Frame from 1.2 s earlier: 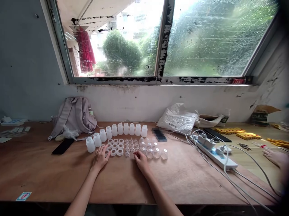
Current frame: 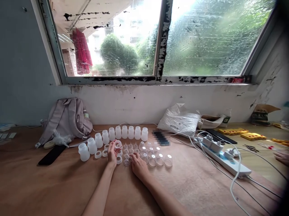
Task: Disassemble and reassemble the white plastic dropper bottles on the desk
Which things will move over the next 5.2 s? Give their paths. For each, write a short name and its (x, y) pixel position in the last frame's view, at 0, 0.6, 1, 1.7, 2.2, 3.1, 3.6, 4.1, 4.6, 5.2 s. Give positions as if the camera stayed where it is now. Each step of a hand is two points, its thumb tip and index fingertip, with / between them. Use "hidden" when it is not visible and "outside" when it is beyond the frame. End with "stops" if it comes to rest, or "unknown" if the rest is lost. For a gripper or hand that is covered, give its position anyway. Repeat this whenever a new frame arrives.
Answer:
white plastic bottle: (84, 152) (84, 152) (84, 152) (84, 152) (84, 152) (84, 152) (84, 152) (84, 152) (83, 151) (126, 152)
white screw collar ring: (118, 145) (128, 151) (134, 154) (137, 156) (137, 156) (132, 155) (131, 155) (130, 153) (131, 152) (137, 149)
clear silicone dropper tip: (131, 158) (131, 156) (134, 155) (137, 156) (137, 156) (133, 155) (133, 155) (133, 154) (134, 153) (140, 149)
left hand: (114, 142)/(116, 140) (128, 149)/(129, 146) (131, 151)/(134, 150) (136, 162)/(138, 152) (134, 166)/(138, 152) (130, 157)/(134, 151) (128, 156)/(131, 151) (112, 150)/(111, 144) (89, 150)/(80, 151) (126, 155)/(124, 148)
right hand: (134, 161)/(130, 156) (134, 158)/(133, 156) (136, 156)/(137, 151) (138, 156)/(138, 155) (137, 156)/(139, 155) (133, 157)/(135, 156) (135, 153)/(134, 150) (134, 153)/(137, 155) (136, 151)/(139, 155) (143, 147)/(143, 148)

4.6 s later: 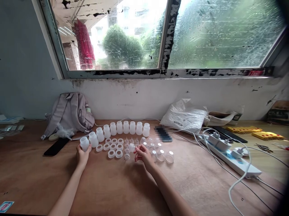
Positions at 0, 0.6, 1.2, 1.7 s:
white plastic bottle: (85, 144) (126, 147) (128, 152) (128, 155)
white screw collar ring: (131, 147) (137, 145) (136, 149) (135, 152)
clear silicone dropper tip: (134, 148) (140, 145) (139, 149) (138, 151)
left hand: (91, 144)/(82, 144) (127, 150)/(124, 142) (127, 156)/(126, 147) (123, 150)/(128, 153)
right hand: (137, 147)/(139, 150) (144, 142)/(143, 143) (142, 143)/(146, 153) (137, 150)/(134, 140)

